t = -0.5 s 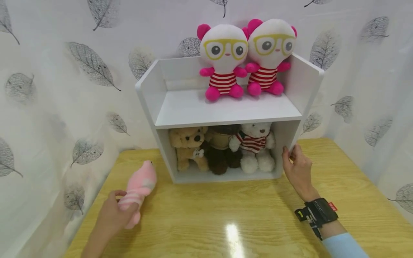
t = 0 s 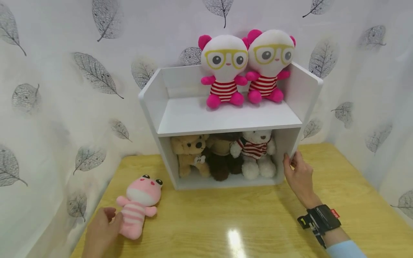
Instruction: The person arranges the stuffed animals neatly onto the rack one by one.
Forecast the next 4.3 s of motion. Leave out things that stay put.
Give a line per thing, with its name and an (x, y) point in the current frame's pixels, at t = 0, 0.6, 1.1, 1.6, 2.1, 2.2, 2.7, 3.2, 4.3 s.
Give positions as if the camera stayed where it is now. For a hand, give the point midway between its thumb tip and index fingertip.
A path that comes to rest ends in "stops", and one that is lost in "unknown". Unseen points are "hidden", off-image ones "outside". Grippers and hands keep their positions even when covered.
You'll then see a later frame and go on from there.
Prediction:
pink frog plush toy: (139, 204) (134, 202) (131, 203) (131, 199) (132, 180) (135, 180) (152, 169) (173, 116) hidden
left hand: (119, 210) (130, 212) (128, 212) (127, 207) (131, 194) (134, 194) (150, 182) (168, 136) unknown

